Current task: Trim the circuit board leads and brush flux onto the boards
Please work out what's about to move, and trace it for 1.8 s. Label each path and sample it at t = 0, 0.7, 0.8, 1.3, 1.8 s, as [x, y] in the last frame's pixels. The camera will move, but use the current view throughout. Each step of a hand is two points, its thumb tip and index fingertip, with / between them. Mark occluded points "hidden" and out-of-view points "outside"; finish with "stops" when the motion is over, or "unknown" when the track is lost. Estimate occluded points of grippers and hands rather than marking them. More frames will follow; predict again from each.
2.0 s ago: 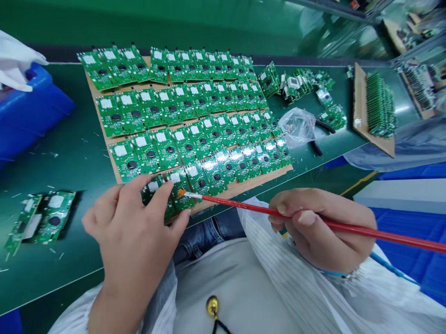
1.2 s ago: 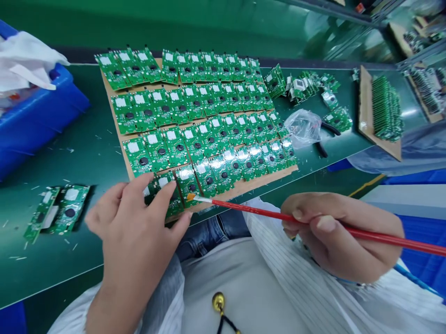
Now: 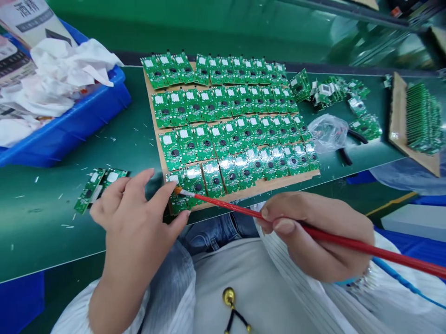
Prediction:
red-handled flux brush: [310, 231] [358, 211] [366, 208] hidden hidden
left hand: [176, 203]/[172, 188] [175, 204]/[168, 187] [167, 208]/[160, 192] [39, 221]/[50, 217] [50, 216]/[60, 213]

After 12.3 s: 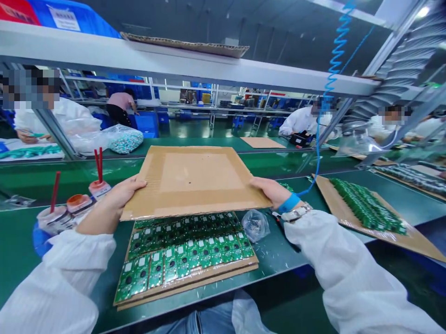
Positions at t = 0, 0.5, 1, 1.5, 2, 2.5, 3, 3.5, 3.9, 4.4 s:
taped cardboard sheet: [195, 181] [241, 164] [247, 172] [249, 174] [239, 176] [191, 215] [185, 231] [183, 238] stops
small green circuit board: hidden hidden hidden hidden hidden [80, 271] [80, 271] [84, 275] [86, 272] [66, 269]
small green circuit board: hidden hidden hidden hidden hidden [68, 281] [68, 281] [65, 292] [77, 284] [63, 280]
left hand: [151, 178]/[152, 178] [171, 184]/[170, 184] [172, 190]/[169, 191] [171, 190]/[168, 192] [170, 175]/[168, 181] [140, 222]/[140, 217] [130, 244]/[127, 239] [75, 286]/[66, 282] [85, 284]/[83, 273] [60, 278]/[64, 270]
right hand: [250, 180]/[244, 179] [284, 174]/[275, 173] [290, 181]/[283, 178] [291, 182]/[285, 180] [285, 181]/[276, 178] [242, 210]/[237, 210] [238, 224]/[240, 218] [244, 225]/[248, 222] [243, 225]/[246, 226] [188, 222]/[189, 224]

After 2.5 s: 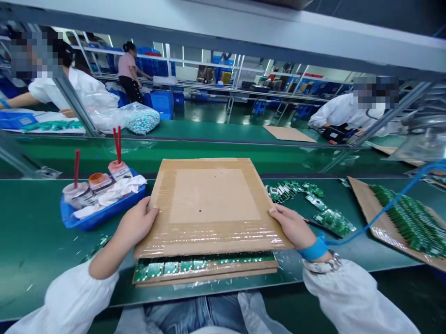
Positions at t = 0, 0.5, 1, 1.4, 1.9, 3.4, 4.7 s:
taped cardboard sheet: [209, 206] [200, 220] [197, 226] stops
small green circuit board: [103, 243] [103, 243] [105, 251] [108, 247] [90, 243] [157, 184] [153, 180]
small green circuit board: [93, 250] [93, 250] [90, 261] [100, 255] [88, 250] [113, 226] [135, 218]
left hand: [157, 207]/[156, 201] [147, 226]/[143, 220] [98, 257]/[91, 251] [107, 256]/[105, 245] [85, 248]/[88, 240] [115, 225]/[123, 227] [141, 211]/[151, 222]
right hand: [267, 209]/[258, 207] [258, 222]/[259, 215] [266, 224]/[268, 220] [265, 224]/[267, 224] [209, 216]/[208, 216] [153, 180]/[159, 180] [149, 215]/[143, 213]

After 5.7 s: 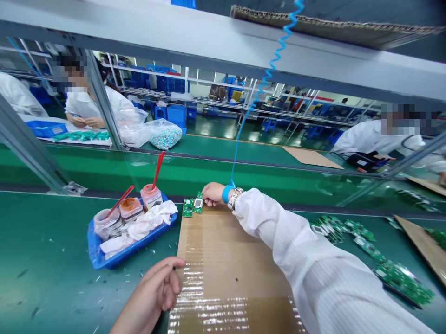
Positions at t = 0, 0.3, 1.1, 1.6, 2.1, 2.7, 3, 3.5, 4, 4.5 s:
small green circuit board: [199, 203] [199, 210] [205, 210] [202, 208] [201, 208] [201, 203] [201, 203] hidden hidden hidden
bunch of green circuit boards: [321, 229] [321, 229] [321, 229] [321, 229] [321, 229] [321, 229] [321, 229] [321, 229] [370, 228] [369, 230]
left hand: [176, 260]/[182, 263] [176, 261]/[182, 265] [183, 237]/[184, 235] [191, 210]/[185, 207] [194, 207]/[187, 203] [196, 219]/[188, 205] unknown
right hand: [197, 198]/[199, 199] [201, 199]/[203, 198] [208, 211]/[209, 207] [203, 206]/[202, 203] [209, 208]/[198, 200] [281, 192]/[267, 180] [440, 281]/[414, 262] [381, 276]/[360, 262] [364, 266]/[348, 257] [340, 256]/[327, 248]

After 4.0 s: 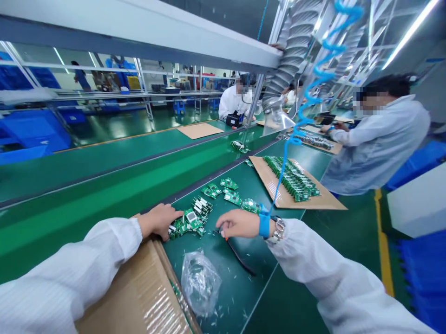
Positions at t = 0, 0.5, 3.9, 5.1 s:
bunch of green circuit boards: [180, 225] [180, 229] [174, 231] outside
left hand: [164, 241]/[181, 218] [165, 239]/[176, 228] [173, 233]/[178, 224] outside/[137, 290]
right hand: [221, 236]/[216, 231] [204, 241]/[199, 235] [162, 209]/[166, 206] [165, 276]/[137, 300]

